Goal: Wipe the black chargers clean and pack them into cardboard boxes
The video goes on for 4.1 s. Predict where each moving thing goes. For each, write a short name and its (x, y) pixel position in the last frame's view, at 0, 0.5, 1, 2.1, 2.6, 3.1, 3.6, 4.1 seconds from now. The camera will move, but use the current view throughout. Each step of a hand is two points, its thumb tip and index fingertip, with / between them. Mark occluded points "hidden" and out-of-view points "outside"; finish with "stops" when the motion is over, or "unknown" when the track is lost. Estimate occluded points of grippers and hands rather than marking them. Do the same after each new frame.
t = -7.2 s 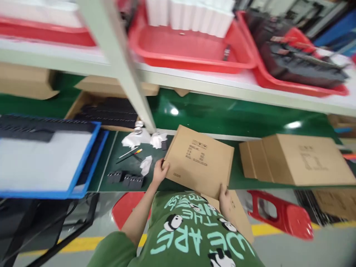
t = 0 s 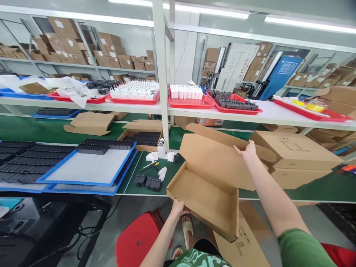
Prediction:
brown cardboard box with hinged lid: (210, 185) (214, 170) (207, 161) (214, 163) (214, 163) (209, 159) (204, 173) (198, 171)
left hand: (189, 194)/(188, 194) (188, 178)/(188, 179) (183, 187)/(182, 189) (135, 187)/(138, 179) (145, 184)/(148, 178) (137, 189)/(136, 172) (138, 189)/(138, 173) (139, 186)/(140, 171)

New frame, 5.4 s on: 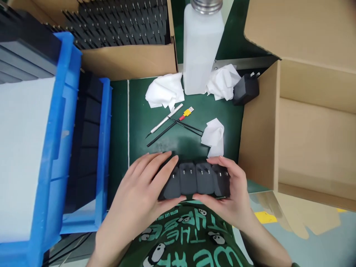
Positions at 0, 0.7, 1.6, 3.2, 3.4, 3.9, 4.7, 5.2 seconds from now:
bunch of two black chargers: (169, 183) (142, 181) (142, 181) (142, 181) (142, 181) (142, 181) (150, 181) (96, 231)
bunch of three black chargers: (205, 179) (185, 178) (179, 185) (181, 187) (180, 187) (179, 187) (173, 183) (221, 212)
white wiping cloth: (213, 136) (208, 134) (181, 166) (176, 170) (177, 170) (181, 171) (182, 134) (182, 134)
left hand: (183, 193)/(178, 159) (194, 216)/(195, 212) (198, 205)/(204, 192) (196, 203)/(203, 192) (196, 204)/(202, 192) (196, 201)/(204, 190) (165, 185)/(157, 164) unknown
right hand: (197, 194)/(219, 158) (212, 133)/(216, 121) (197, 167)/(179, 178) (184, 174)/(187, 166) (185, 174)/(188, 166) (189, 182)/(192, 169) (169, 196)/(166, 161) (218, 244)/(222, 161)

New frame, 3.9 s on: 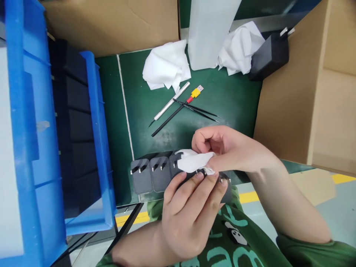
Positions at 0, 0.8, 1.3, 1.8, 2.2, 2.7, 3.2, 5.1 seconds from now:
bunch of two black chargers: (151, 175) (160, 174) (110, 239) hidden hidden (299, 125) (301, 133) hidden
bunch of three black chargers: (197, 179) (190, 174) (279, 222) hidden hidden outside (319, 66) hidden
white wiping cloth: (195, 161) (192, 119) stops
left hand: (217, 192)/(225, 180) (178, 177)/(166, 155) unknown
right hand: (209, 173)/(212, 158) (183, 188)/(179, 151) (286, 260)/(263, 146) unknown

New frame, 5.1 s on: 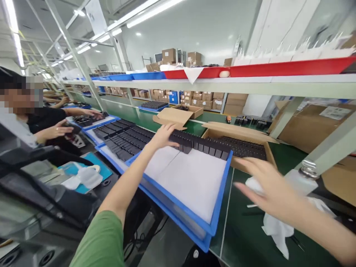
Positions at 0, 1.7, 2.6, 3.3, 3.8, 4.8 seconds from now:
white wiping cloth: (278, 231) (278, 231) (280, 225) (341, 176) (319, 168) (313, 168)
bunch of four black chargers: (177, 140) outside outside stops
bunch of two black chargers: (187, 146) outside outside stops
left hand: (184, 144)/(183, 130) outside outside/(252, 218) (256, 259)/(237, 221) (253, 266)/(238, 224) outside/(243, 221)

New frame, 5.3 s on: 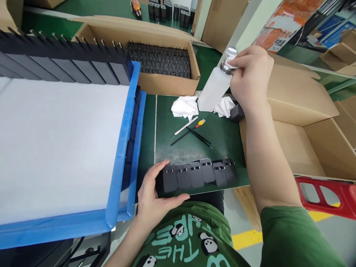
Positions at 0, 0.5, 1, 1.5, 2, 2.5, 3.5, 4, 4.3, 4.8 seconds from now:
white wiping cloth: (231, 64) (230, 61) (262, 167) (244, 168) (231, 169) (240, 171) (199, 174) (187, 182) (166, 202) (229, 172)
bunch of four black chargers: (188, 176) (188, 176) (188, 176) (177, 175) (178, 176) (191, 175) (188, 177) (188, 177) (188, 176) (191, 175)
left hand: (184, 191)/(164, 163) (184, 189)/(166, 163) (212, 194)/(211, 161) (211, 177)/(211, 168) (212, 173)/(210, 167) (193, 186)/(181, 149) (178, 190)/(166, 157) (179, 190)/(166, 156) (177, 190)/(165, 156) (192, 185)/(172, 149)
right hand: (239, 69)/(224, 64) (238, 66)/(224, 65) (265, 176)/(266, 164) (233, 185)/(230, 160) (232, 185)/(219, 168) (243, 183)/(235, 164) (192, 191)/(182, 171) (199, 195)/(181, 176) (188, 225)/(161, 204) (224, 187)/(221, 166)

